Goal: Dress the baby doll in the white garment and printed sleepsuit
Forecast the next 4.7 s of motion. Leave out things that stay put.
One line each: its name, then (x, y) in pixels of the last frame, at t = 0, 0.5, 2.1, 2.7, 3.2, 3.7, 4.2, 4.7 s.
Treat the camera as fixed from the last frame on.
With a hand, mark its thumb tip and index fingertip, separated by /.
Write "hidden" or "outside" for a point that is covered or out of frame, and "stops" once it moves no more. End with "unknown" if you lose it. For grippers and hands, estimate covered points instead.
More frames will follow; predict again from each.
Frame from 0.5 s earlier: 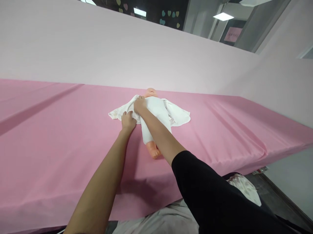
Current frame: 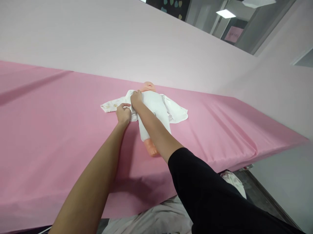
white baby garment: (126, 102) (123, 102) (120, 106) (119, 105) (118, 106) (119, 106) (119, 106) (121, 113)
left hand: (127, 112)/(130, 106) (130, 113)/(133, 108) (124, 106)/(121, 102) (125, 112)/(121, 108) (123, 113)/(122, 109) (122, 108)/(118, 103) (118, 110)/(112, 101) (112, 108)/(113, 105)

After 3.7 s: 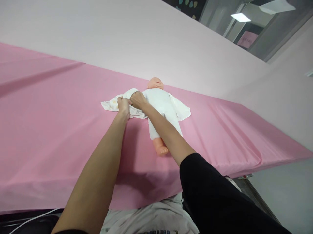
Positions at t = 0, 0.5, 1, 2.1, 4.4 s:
white baby garment: (128, 101) (128, 101) (129, 109) (136, 110) (130, 106)
left hand: (130, 103)/(126, 99) (127, 105)/(122, 96) (121, 103)/(122, 100) (117, 103)/(110, 98) (157, 107)/(149, 95)
right hand: (130, 100)/(132, 101) (129, 100)/(130, 99) (130, 101)/(129, 99) (144, 99)/(147, 95) (164, 104)/(164, 99)

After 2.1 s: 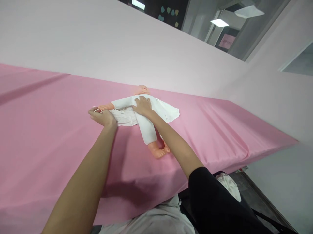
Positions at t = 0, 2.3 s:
white baby garment: (125, 117) (116, 114)
left hand: (104, 112)/(97, 108) (145, 112)/(136, 101)
right hand: (133, 105)/(135, 101) (154, 108)/(154, 103)

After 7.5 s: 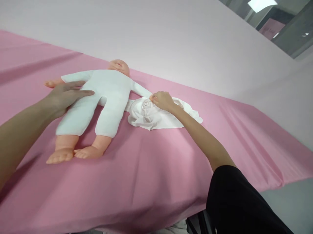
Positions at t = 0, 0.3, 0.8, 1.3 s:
white baby garment: (162, 116) (162, 116) (165, 116) (171, 116)
left hand: (95, 94)/(86, 81) (132, 98)/(132, 83) (159, 108)/(156, 100) (165, 110)/(161, 105)
right hand: (155, 99)/(153, 100) (170, 109)/(171, 105) (175, 106)/(175, 103) (191, 103)/(186, 106)

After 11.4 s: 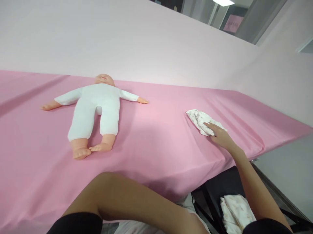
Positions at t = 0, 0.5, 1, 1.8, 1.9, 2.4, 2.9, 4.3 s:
green-printed sleepsuit: (204, 122) (204, 121) (200, 52) (154, 92) (158, 96) (161, 79) (162, 117) (167, 107)
right hand: (211, 135)/(204, 124) (205, 128)/(206, 122) (207, 86)/(202, 78) (161, 83)/(158, 77) (166, 77)/(159, 75) (191, 52)/(188, 42) (175, 34)/(184, 56) (181, 69)/(175, 64)

